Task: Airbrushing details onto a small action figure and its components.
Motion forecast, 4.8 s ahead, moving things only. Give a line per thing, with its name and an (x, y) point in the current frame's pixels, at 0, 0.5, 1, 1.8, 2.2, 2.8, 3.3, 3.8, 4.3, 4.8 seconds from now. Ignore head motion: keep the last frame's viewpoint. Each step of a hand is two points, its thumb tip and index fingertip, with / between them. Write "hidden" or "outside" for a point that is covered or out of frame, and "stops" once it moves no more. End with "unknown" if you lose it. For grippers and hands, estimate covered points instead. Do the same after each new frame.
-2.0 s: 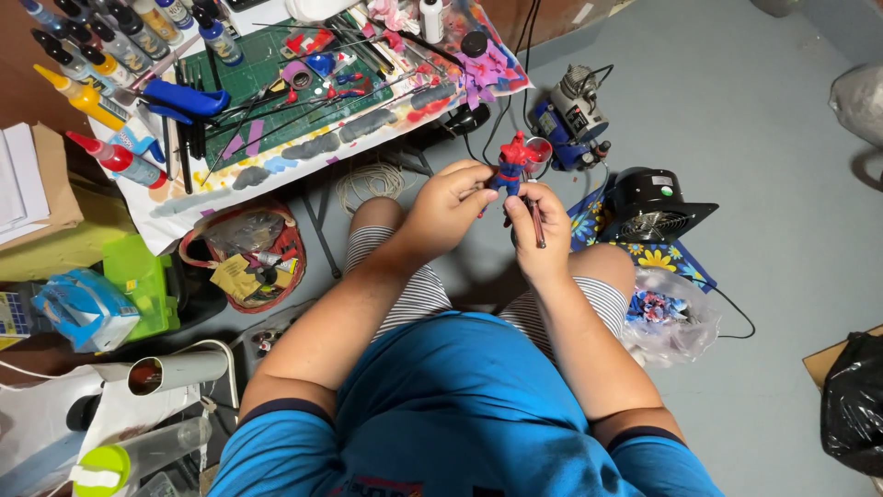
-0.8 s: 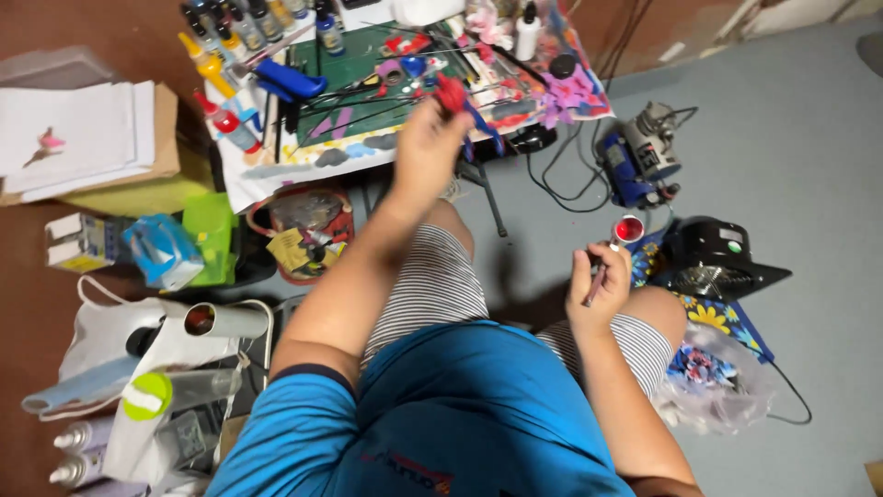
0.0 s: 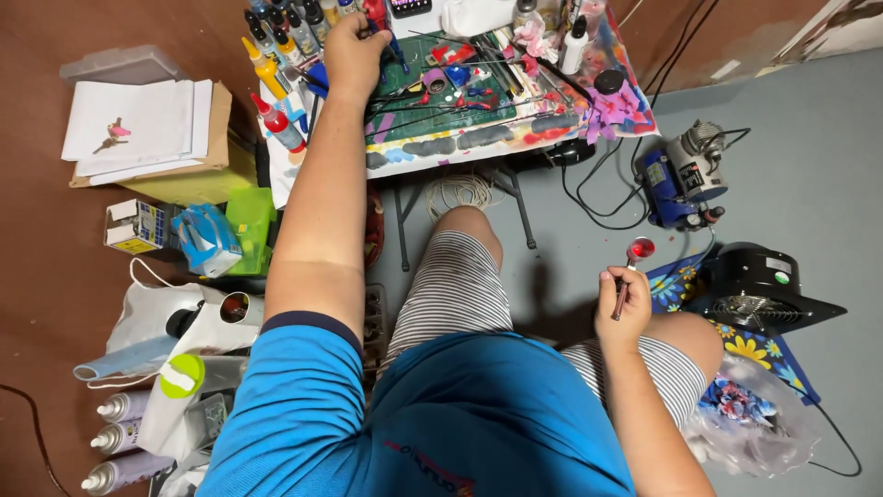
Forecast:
left hand: (389, 32)/(384, 31) (386, 47)/(371, 31) (402, 123)/(404, 119) (480, 297)/(470, 297) (477, 296)/(468, 297) (456, 213)/(460, 214) (404, 96)/(402, 101) (401, 103)/(403, 108) (396, 99)/(403, 102) (401, 106)/(404, 109)

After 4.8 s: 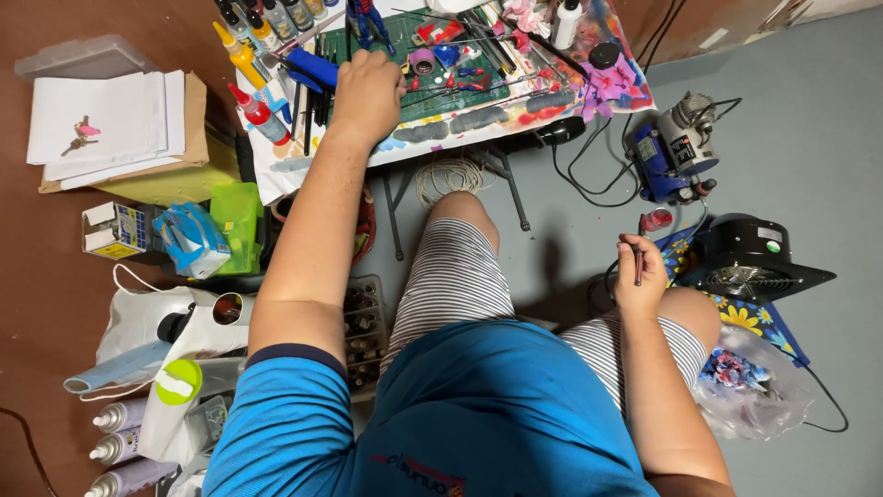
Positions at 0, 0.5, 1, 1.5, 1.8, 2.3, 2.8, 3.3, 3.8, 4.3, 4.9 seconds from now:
airbrush with red paint cup: (640, 251) (640, 252) (640, 252) (639, 251) (639, 252) (638, 253) (640, 251) (657, 251) (765, 283) (752, 282) (752, 279)
clip stick with small red part: hidden hidden hidden (388, 57) (389, 43) (372, 31) (461, 95) (553, 161) (629, 207) (655, 220) (658, 223)
left hand: (395, 87)/(399, 91) (395, 87)/(399, 89) (389, 76)/(391, 80) (387, 62)/(390, 69) (383, 42)/(388, 47) (364, 33)/(369, 33) unknown
right hand: (626, 245)/(626, 238) (627, 245)/(627, 238) (627, 246)/(628, 239) (626, 246)/(626, 239) (625, 247)/(627, 239) (624, 247)/(625, 241) (628, 247)/(628, 240) (651, 243)/(649, 236) (753, 268)/(775, 252) (741, 270)/(760, 256) (738, 266)/(756, 255)

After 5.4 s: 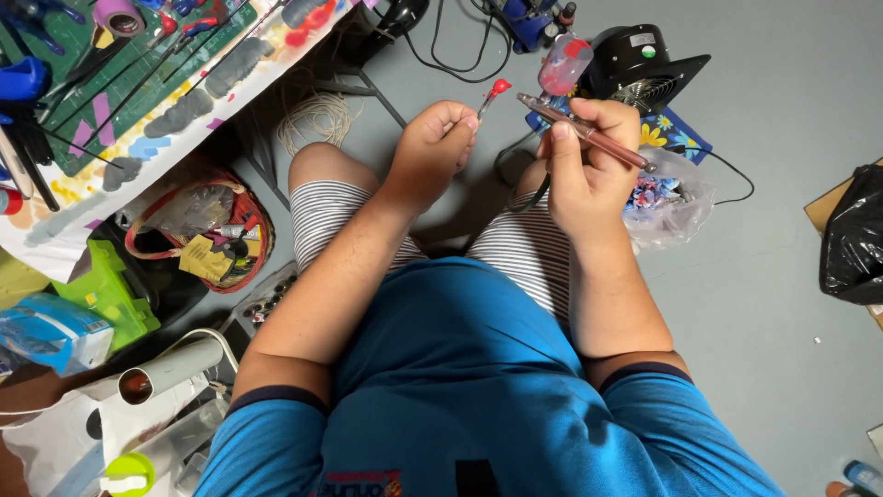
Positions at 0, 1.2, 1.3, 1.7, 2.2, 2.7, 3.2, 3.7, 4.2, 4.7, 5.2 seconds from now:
clip stick with small red part: (487, 102) (483, 107) (482, 107) (483, 107) (484, 107) (483, 109) (482, 108) (477, 103) (479, 106) (478, 108) (471, 113)
left hand: (470, 122)/(480, 132) (466, 125)/(472, 130) (465, 126)/(470, 131) (464, 121)/(469, 124) (465, 122)/(469, 126) (463, 123)/(468, 126) (463, 123)/(468, 126) (460, 123)/(466, 129) (463, 124)/(469, 126) (461, 124)/(469, 125) (455, 119)/(463, 121)

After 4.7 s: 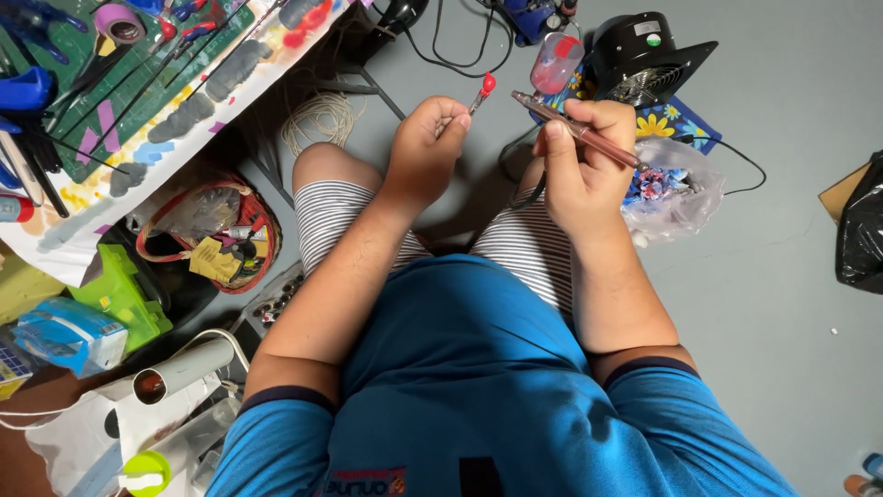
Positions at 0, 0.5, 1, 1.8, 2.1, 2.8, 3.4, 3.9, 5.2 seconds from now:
airbrush with red paint cup: (578, 130) (579, 133) (586, 123) (547, 126) (545, 127) (546, 128) (549, 127) (593, 122) (588, 123)
clip stick with small red part: (477, 102) (470, 107) (362, 84) (109, 94) (115, 103) hidden hidden (110, 106) (110, 106)
clip stick with small red part: hidden hidden hidden hidden hidden hidden hidden (463, 82) (491, 88)
left hand: (460, 119)/(468, 120) (454, 115)/(463, 116) (354, 106)/(360, 93) (86, 103)/(111, 110) (88, 99)/(113, 101) (123, 57)/(143, 38) (75, 29)/(75, 11) (446, 90)/(442, 94) (472, 96)/(473, 106)
right hand: (559, 121)/(574, 105) (558, 123)/(573, 108) (572, 117)/(588, 96) (538, 124)/(547, 107) (535, 124)/(542, 107) (535, 126)/(544, 108) (539, 122)/(547, 102) (576, 113)/(587, 85) (571, 114)/(584, 99)

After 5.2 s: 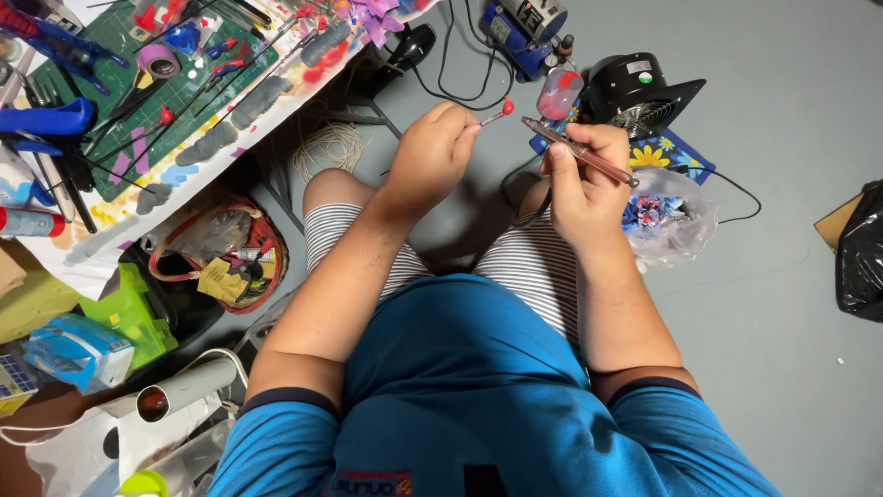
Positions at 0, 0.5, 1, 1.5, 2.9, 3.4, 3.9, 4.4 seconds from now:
airbrush with red paint cup: (579, 150) (589, 149) (586, 150) (580, 152) (585, 149) (579, 150) (534, 165) (533, 164)
clip stick with small red part: (491, 119) (489, 116) (490, 118) (489, 118) (473, 115) (161, 84) (166, 96) (166, 98)
left hand: (474, 126)/(474, 135) (470, 124)/(475, 135) (471, 124)/(476, 136) (471, 125)/(475, 137) (462, 120)/(467, 122) (134, 108)/(147, 97) (129, 117)/(149, 105) (139, 119)/(151, 107)
right hand: (564, 143)/(575, 129) (573, 139)/(582, 119) (569, 142)/(580, 128) (564, 143)/(577, 130) (569, 141)/(582, 123) (565, 142)/(576, 129) (524, 161)/(531, 145) (522, 160)/(529, 146)

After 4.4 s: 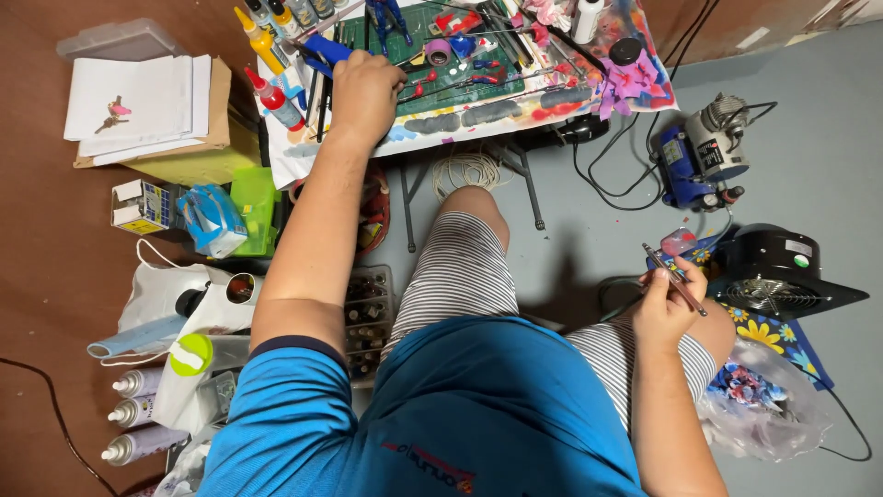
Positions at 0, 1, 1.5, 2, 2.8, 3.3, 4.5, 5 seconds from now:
left hand: (391, 85)/(403, 81) (452, 88)/(452, 88) (462, 80)/(476, 72) (488, 32)/(501, 30) (493, 22)/(505, 17) (546, 85)/(551, 91) (538, 141)/(541, 143) (459, 94)/(453, 97)
right hand: (665, 271)/(678, 263) (670, 269)/(682, 261) (660, 267)/(657, 256) stops

